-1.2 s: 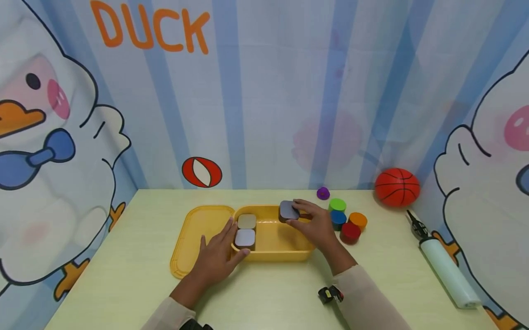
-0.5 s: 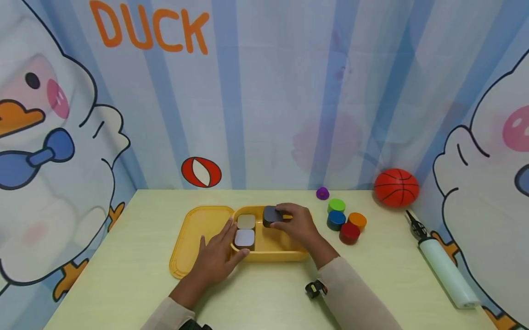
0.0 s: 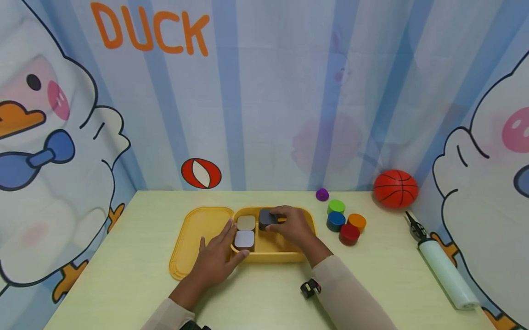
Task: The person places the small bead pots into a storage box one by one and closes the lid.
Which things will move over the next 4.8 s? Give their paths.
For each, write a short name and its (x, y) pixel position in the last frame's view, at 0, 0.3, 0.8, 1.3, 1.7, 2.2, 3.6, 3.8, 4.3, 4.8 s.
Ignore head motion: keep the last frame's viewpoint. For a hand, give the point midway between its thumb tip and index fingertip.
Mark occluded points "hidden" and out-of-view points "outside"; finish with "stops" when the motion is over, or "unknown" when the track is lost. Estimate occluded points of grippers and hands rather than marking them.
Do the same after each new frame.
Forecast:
right hand: (267, 215) (265, 218) (264, 221) (264, 221) (265, 220) (265, 220) (302, 207) (309, 208) (324, 210) (327, 212)

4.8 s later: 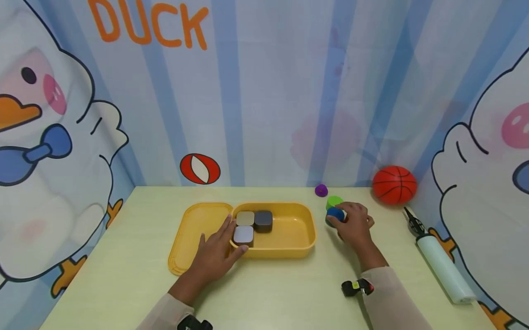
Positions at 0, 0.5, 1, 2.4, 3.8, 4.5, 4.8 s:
blue round bead pot: (335, 216) (334, 217) (335, 217) (330, 212) (296, 209) (278, 224) (273, 230)
right hand: (326, 208) (329, 210) (329, 211) (324, 207) (294, 206) (278, 220) (273, 226)

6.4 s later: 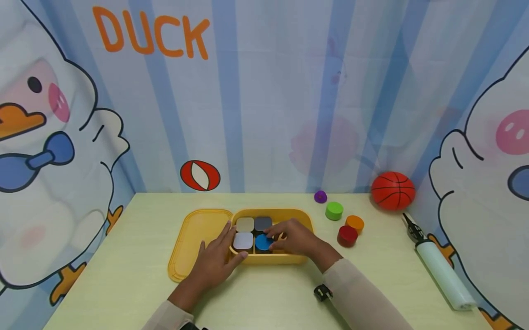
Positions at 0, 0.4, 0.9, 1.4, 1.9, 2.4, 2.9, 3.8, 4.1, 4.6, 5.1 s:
red round bead pot: hidden hidden hidden hidden (347, 235) (347, 235) (348, 235) (346, 236) (344, 235) (342, 228) (341, 223)
right hand: (266, 237) (267, 230) (287, 217) (312, 215) (329, 219) (337, 226) (339, 231) (338, 231) (336, 230) (334, 225) (334, 220)

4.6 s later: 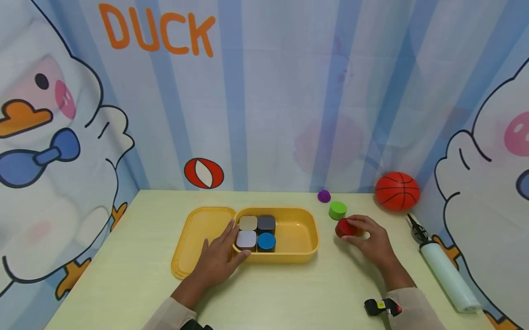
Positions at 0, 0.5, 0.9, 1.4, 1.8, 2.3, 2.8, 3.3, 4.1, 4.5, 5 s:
red round bead pot: (345, 228) (344, 223) (336, 218) (318, 215) (302, 218) (291, 218) (286, 220) (285, 224) stops
right hand: (338, 225) (337, 219) (330, 217) (314, 213) (299, 214) (289, 213) (284, 214) (283, 219) (284, 222) (284, 221) (290, 214)

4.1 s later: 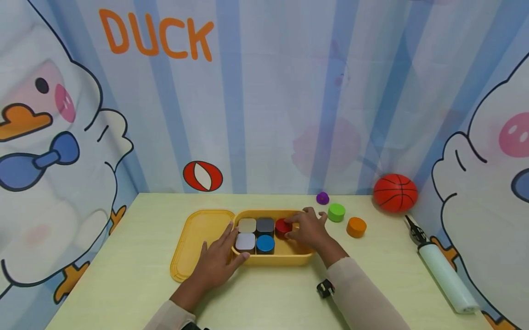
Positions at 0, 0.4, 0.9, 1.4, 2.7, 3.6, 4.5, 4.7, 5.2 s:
orange round bead pot: (356, 227) (356, 227) (356, 227) (356, 227) (356, 225) (355, 227) (354, 224) (354, 222) (347, 214)
right hand: (283, 223) (283, 223) (289, 216) (308, 212) (343, 216) (346, 220) (347, 218) (347, 215) (338, 212)

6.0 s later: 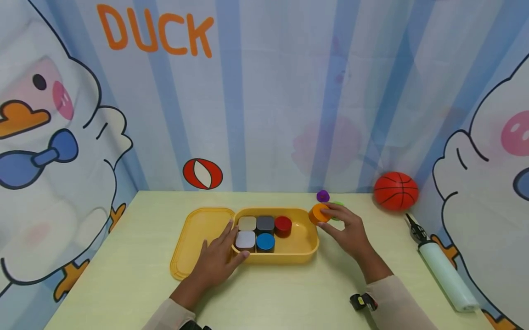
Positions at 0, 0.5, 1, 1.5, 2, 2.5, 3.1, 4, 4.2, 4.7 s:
orange round bead pot: (319, 214) (303, 221) (293, 229) (291, 235) (287, 237) (287, 241) stops
right hand: (315, 214) (300, 219) (292, 226) (289, 230) (286, 233) (285, 237) (285, 234) (284, 232) (288, 229) (303, 215)

